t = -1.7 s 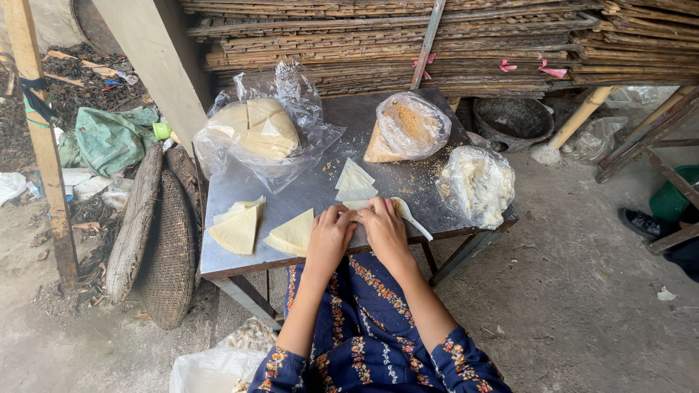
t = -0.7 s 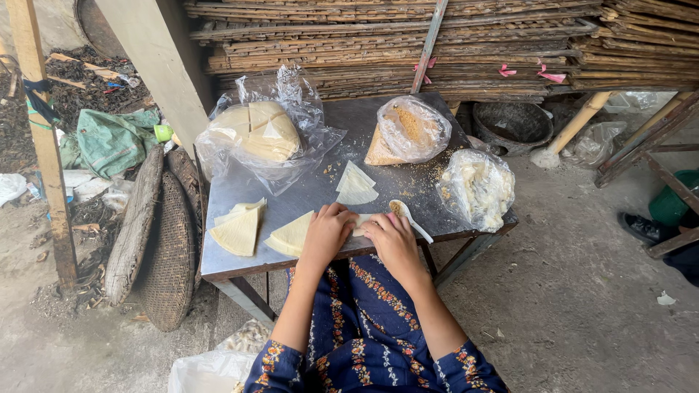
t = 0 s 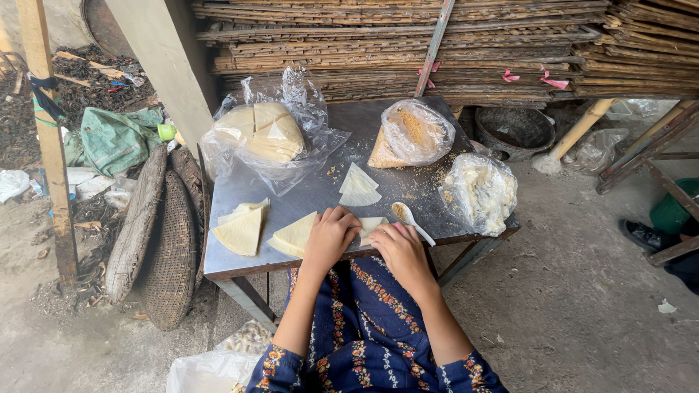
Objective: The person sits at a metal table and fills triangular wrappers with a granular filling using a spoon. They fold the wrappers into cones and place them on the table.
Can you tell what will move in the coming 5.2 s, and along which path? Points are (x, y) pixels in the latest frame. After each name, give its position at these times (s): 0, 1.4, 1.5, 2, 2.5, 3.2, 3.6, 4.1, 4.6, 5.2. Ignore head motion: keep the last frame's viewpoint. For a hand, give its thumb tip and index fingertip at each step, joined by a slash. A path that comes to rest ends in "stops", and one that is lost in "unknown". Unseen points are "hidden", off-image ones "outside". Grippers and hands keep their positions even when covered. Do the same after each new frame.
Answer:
thin triangular wrapper: (370, 224) (370, 223) (369, 222) (369, 222) (369, 222) (369, 221) (369, 223) (369, 221) (355, 217) (351, 213)
left hand: (359, 228)/(355, 225) (363, 241)/(365, 234) (362, 241)/(364, 235) (359, 239)/(362, 236) (360, 244)/(363, 236) (362, 245)/(365, 238) (361, 242)/(363, 238) (357, 226)/(354, 223) (339, 209)/(338, 203) (365, 245)/(360, 230)

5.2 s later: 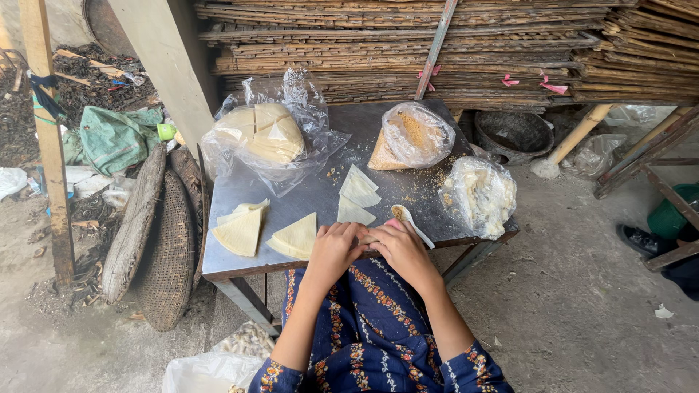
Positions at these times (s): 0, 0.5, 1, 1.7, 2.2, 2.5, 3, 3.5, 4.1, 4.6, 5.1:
white plastic spoon: (412, 224) (412, 224) (412, 222) (410, 223) (415, 221) (403, 221) (366, 218) (414, 203) stops
thin triangular wrapper: (362, 240) (363, 237) (367, 226) hidden hidden hidden hidden hidden hidden hidden hidden
thin triangular wrapper: (353, 213) (353, 213) (353, 213) (353, 213) (353, 213) (353, 213) (353, 213) (353, 213) (355, 221) (354, 238) (354, 235)
left hand: (367, 248)/(362, 233) (362, 243)/(360, 232) (365, 235)/(360, 217) (236, 381)/(235, 374) (230, 372)/(226, 374) (225, 367)/(216, 368) (281, 328)/(283, 329) (342, 247)/(336, 231) (345, 229)/(341, 229) (352, 249)/(345, 228) (352, 258)/(352, 247)
right hand: (373, 245)/(369, 232) (370, 239)/(370, 231) (412, 230)/(414, 216) (418, 235)/(424, 228) (425, 229)/(421, 221) (419, 227)/(413, 220) (382, 228)/(373, 219) (424, 209)/(421, 202) (371, 222)/(375, 221) (368, 253)/(368, 236) (365, 256)/(365, 234)

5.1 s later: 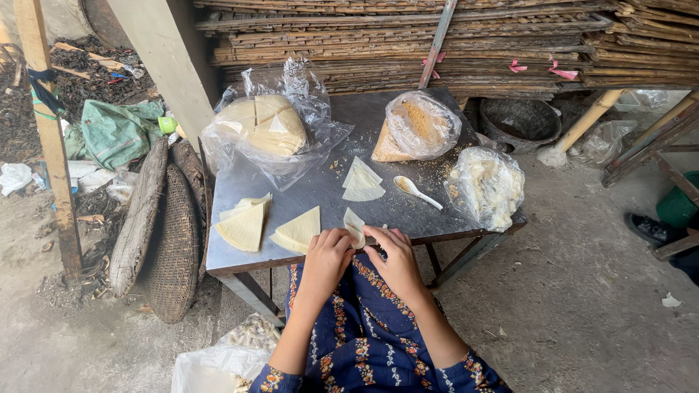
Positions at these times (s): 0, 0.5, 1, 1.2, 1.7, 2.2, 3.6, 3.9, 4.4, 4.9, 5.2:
thin triangular wrapper: (354, 229) (352, 226) (352, 224) (353, 223) (352, 224) (352, 223) (348, 218) (347, 218) (349, 215) (342, 214) (224, 301)
left hand: (353, 252)/(352, 241) (351, 244)/(349, 239) (348, 224)/(344, 225) (348, 225)/(343, 222) (348, 234)/(349, 231) (348, 233)/(348, 228) (344, 226)/(346, 218) (343, 226)/(346, 216) (348, 224)/(349, 214) (338, 221)/(338, 208) (224, 310)/(219, 304)
right hand: (365, 249)/(365, 228) (361, 243)/(358, 237) (356, 222)/(356, 220) (356, 225)/(357, 222) (358, 231)/(359, 230) (354, 229)/(356, 226) (351, 223)/(352, 214) (351, 218)/(352, 213) (358, 217)/(353, 203) (437, 211)/(444, 191) (436, 212)/(440, 201)

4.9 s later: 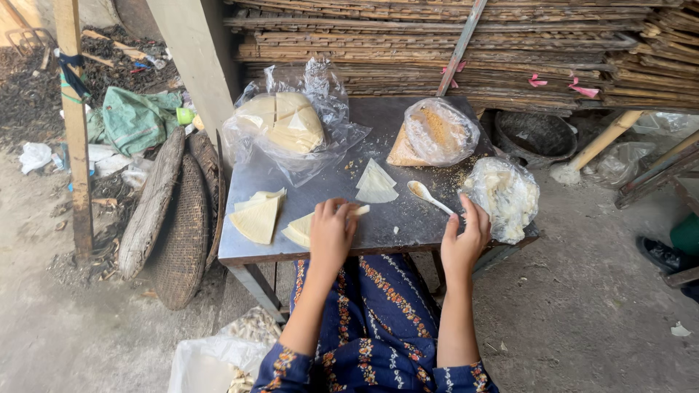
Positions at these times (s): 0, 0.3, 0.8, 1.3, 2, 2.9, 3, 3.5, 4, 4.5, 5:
white plastic spoon: (430, 198) (432, 197) (432, 201) (451, 202) (465, 125) (474, 132) (481, 136) (398, 232) (400, 238) (399, 242) (390, 251)
thin triangular wrapper: (358, 211) (236, 287) hidden hidden hidden hidden hidden hidden hidden hidden hidden
thin triangular wrapper: (376, 192) (376, 192) (376, 192) (376, 192) (388, 193) (398, 201) (387, 223) (373, 241) (369, 242) (374, 249) (374, 253)
thin triangular wrapper: (375, 176) (375, 176) (375, 176) (375, 176) (384, 177) (400, 192) (395, 212) (378, 223) stops
left hand: (354, 217)/(355, 204) (235, 295)/(230, 289) (236, 375)/(229, 384) (204, 298)/(199, 318) (370, 179)/(364, 171) (396, 181)/(402, 171) (385, 203)/(392, 195) (358, 236)/(353, 216) (350, 256)/(365, 253) (361, 250)/(377, 248) (362, 248)/(378, 246)
right hand: (454, 216)/(462, 196) (452, 216)/(457, 206) (452, 220)/(451, 214) (482, 208)/(477, 202) (482, 125)/(477, 120) (500, 136)/(491, 131) (509, 141)/(498, 136) (430, 227)/(419, 225) (432, 238)/(423, 233) (430, 247)/(423, 240) (415, 266)/(413, 261)

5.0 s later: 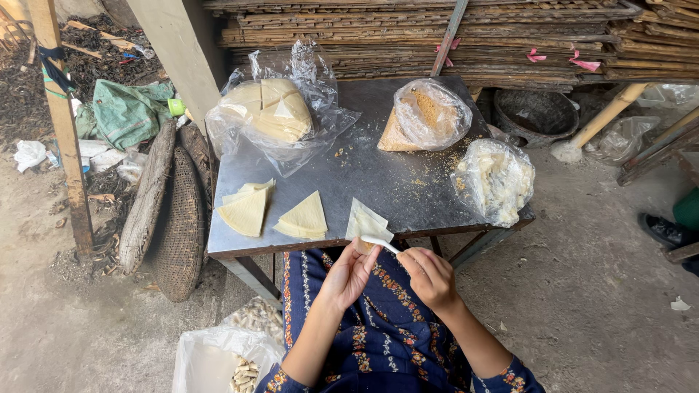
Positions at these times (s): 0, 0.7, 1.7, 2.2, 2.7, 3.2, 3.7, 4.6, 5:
white plastic spoon: (379, 242) (408, 193) stops
thin triangular wrapper: (366, 243) (364, 238) (366, 238) (364, 237) (363, 233) (364, 227) (364, 231) (355, 226) (356, 222)
left hand: (354, 239)/(370, 236) (352, 240)/(366, 235) (359, 239)/(363, 242) (354, 243)/(359, 242) (362, 240)/(358, 233) (364, 230)/(363, 226) (361, 231)/(360, 226) (350, 233)/(358, 217) (357, 225)/(356, 218)
right hand: (405, 256)/(403, 251) (425, 213)/(435, 201) (370, 252)/(370, 230) (371, 244)/(368, 235) (371, 237)/(370, 229) (369, 227)/(370, 221) (367, 226)/(369, 224) (363, 226)/(366, 220) (363, 222)/(362, 215)

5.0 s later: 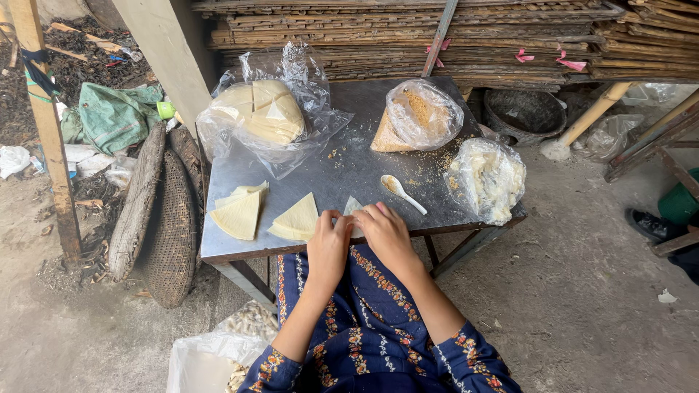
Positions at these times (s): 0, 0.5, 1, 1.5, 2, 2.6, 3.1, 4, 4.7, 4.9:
white plastic spoon: (402, 193) (402, 193) (402, 193) (404, 194) (380, 220) (376, 215) (394, 214) (432, 130) (460, 120) (449, 139)
thin triangular wrapper: (349, 223) (352, 217) (358, 204) (358, 202) (355, 197) (275, 233) hidden hidden hidden hidden
thin triangular wrapper: (353, 207) (353, 207) (353, 207) (353, 207) (353, 207) (353, 207) (353, 207) (353, 207) (362, 223) (360, 221)
left hand: (351, 226)/(350, 218) (351, 225)/(349, 210) (350, 214)/(349, 198) (351, 207)/(353, 196) (352, 201)/(351, 193) (268, 245)/(272, 233) (231, 372)/(221, 372) (367, 254)/(364, 241) (362, 246)/(358, 233) (357, 253)/(358, 232)
right hand: (357, 223)/(356, 215) (357, 219)/(355, 208) (379, 201)/(374, 185) (416, 206)/(418, 197) (400, 234)/(391, 224) (403, 231)/(396, 223) (425, 230)/(422, 219) (443, 129)/(429, 127) (483, 130)/(475, 120) (476, 153)/(465, 144)

